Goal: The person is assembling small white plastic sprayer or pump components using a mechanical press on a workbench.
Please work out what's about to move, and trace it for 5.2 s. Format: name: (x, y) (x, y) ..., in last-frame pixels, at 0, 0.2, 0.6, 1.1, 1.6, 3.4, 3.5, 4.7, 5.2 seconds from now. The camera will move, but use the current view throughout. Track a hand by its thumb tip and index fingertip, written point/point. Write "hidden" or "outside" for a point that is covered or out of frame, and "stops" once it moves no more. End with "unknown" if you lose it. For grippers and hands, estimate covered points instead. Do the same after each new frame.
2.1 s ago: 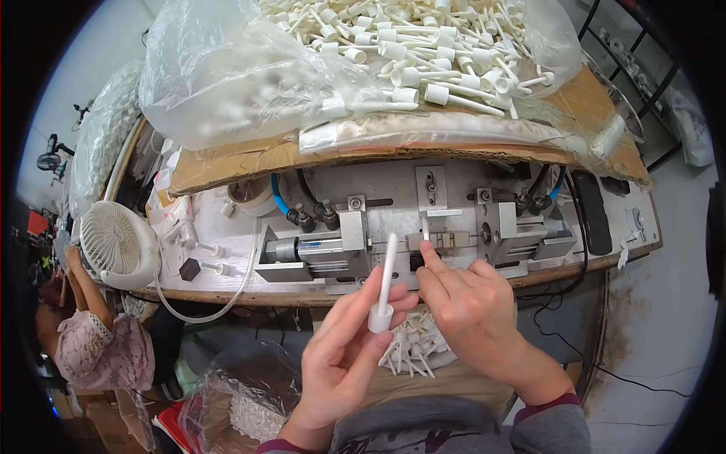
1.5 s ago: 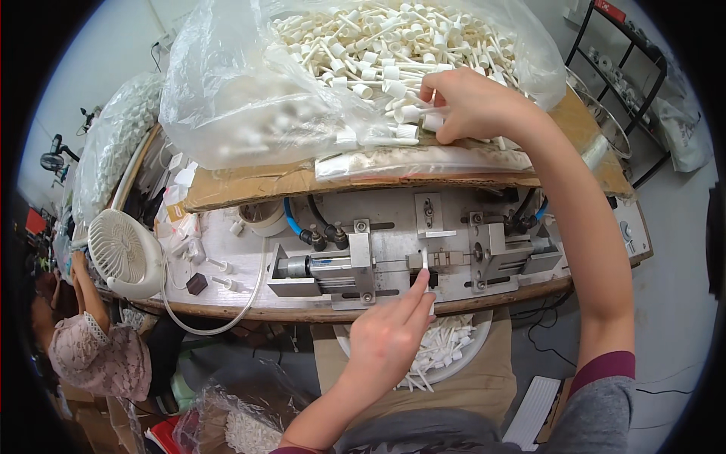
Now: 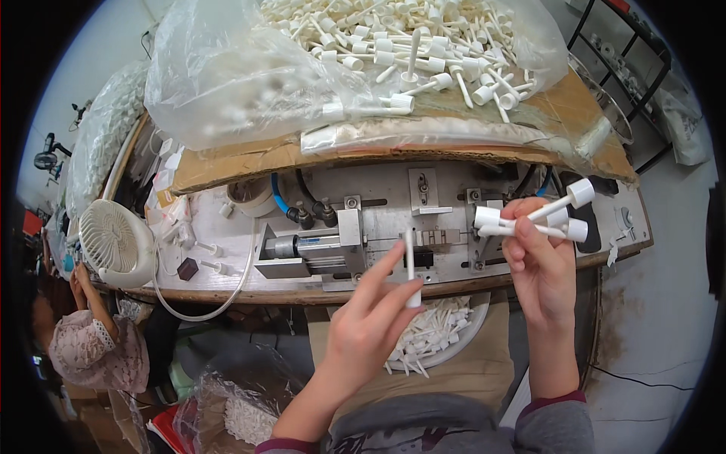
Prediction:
bunch of white plastic stems with caps: (535, 219) (528, 237) (511, 256) (537, 253) (512, 307) (500, 301) (499, 302) hidden hidden
white plastic stem with cap: (411, 270) (419, 242) (417, 246) hidden hidden hidden hidden hidden hidden
white plastic stem with cap: hidden hidden (477, 278) (415, 271) (417, 240) hidden hidden hidden hidden
white plastic stem with cap: hidden hidden hidden hidden hidden hidden hidden (490, 269) (439, 279)
left hand: (419, 309)/(415, 282) (420, 295)/(423, 272) (436, 300)/(437, 263) (425, 314)/(424, 285) (420, 293)/(423, 268) (425, 293)/(422, 271) (424, 293)/(421, 270) (442, 318)/(447, 292) (438, 323)/(459, 299)
right hand: (520, 215)/(509, 207) (520, 239)/(509, 231) (494, 262)/(484, 254) (512, 253)/(510, 240) (496, 289)/(502, 255) (483, 280)/(491, 257) (484, 280)/(491, 257) (502, 272)/(497, 248) (480, 302)/(480, 271)

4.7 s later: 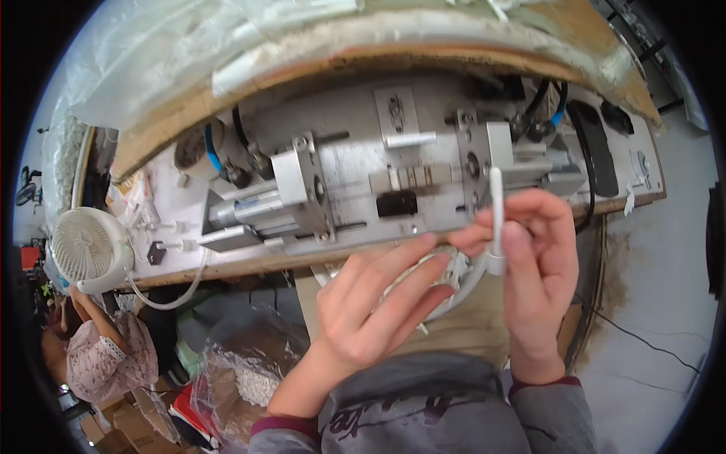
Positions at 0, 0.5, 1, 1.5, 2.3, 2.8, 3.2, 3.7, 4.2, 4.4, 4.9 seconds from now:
white plastic stem with cap: (497, 221) (427, 234) (399, 193) (393, 183) (478, 320) (473, 326) (474, 328) (465, 322) (391, 175) (391, 171) (393, 201)
left hand: (435, 281)/(439, 254) (430, 289)/(456, 264) (396, 266)/(409, 231) (385, 243)/(396, 217) (459, 369)/(471, 340) (446, 368)/(457, 349) (442, 371)/(453, 355) (440, 364)/(449, 346) (401, 245)/(401, 221) (403, 244)/(403, 221) (396, 232)/(394, 209)
right hand: (514, 228)/(506, 192) (484, 265)/(483, 225) (464, 310)/(457, 302) (459, 323)/(452, 310) (505, 278)/(497, 274) (491, 278)/(476, 288) (494, 285)/(479, 294) (474, 308)/(464, 286) (475, 314)/(472, 306) (484, 310)/(483, 304) (483, 315)/(505, 286)

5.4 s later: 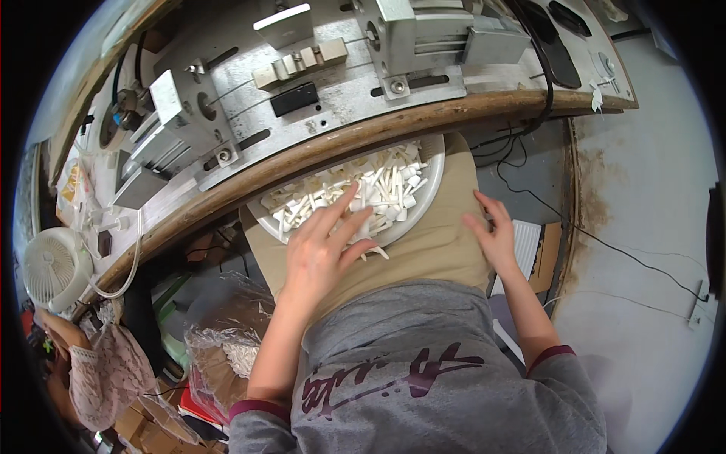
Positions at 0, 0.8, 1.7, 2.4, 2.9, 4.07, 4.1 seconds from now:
left hand: (371, 248)/(363, 212) (346, 208)/(312, 169) (289, 221)/(259, 211) (355, 252)/(327, 218) (312, 299)/(261, 278) unknown
right hand: (467, 219)/(480, 192) (367, 213)/(338, 183) (342, 223)/(325, 182) outside (384, 391)/(393, 371) unknown

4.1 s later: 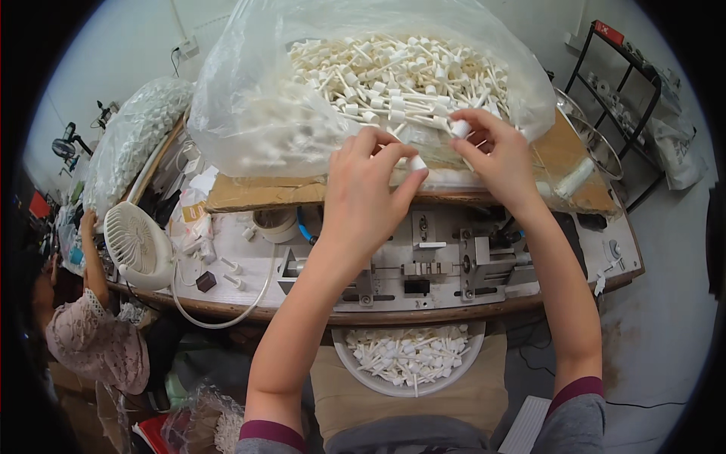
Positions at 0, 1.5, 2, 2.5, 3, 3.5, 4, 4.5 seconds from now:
white plastic stem with cap: (408, 162) (407, 298) (398, 297) (395, 296) (426, 274) (423, 266) (436, 327) hidden
white plastic stem with cap: (464, 138) (442, 287) (419, 271) (420, 265) hidden hidden hidden hidden
white plastic stem with cap: hidden hidden hidden hidden hidden hidden (481, 109) (465, 288)
left hand: (416, 176)/(408, 155) (410, 334)/(412, 311) (396, 330)/(402, 306) (396, 333)/(397, 309) (423, 322)/(425, 303) (419, 314)/(422, 297) (443, 338)/(439, 298) (447, 336)/(454, 306)
right hand: (455, 143)/(454, 119) (435, 319)/(437, 293) (424, 323)/(421, 300) (428, 319)/(421, 294) (413, 123)/(422, 88) (421, 139)/(425, 121) (456, 84)/(463, 92) (446, 224)/(443, 245)

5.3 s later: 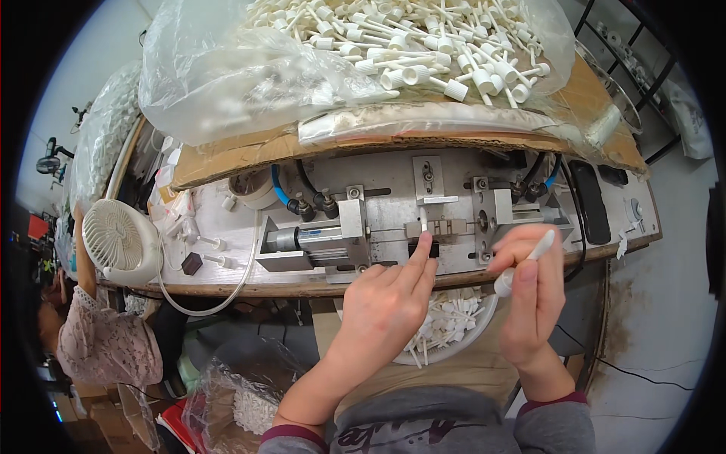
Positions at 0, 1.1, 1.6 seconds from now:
white plastic stem with cap: (526, 263) (423, 224) (424, 219)
bunch of white plastic stems with caps: hidden (406, 67) (436, 23)
right hand: (527, 258)/(497, 256) (421, 74)/(403, 43) (420, 27)/(441, 34)

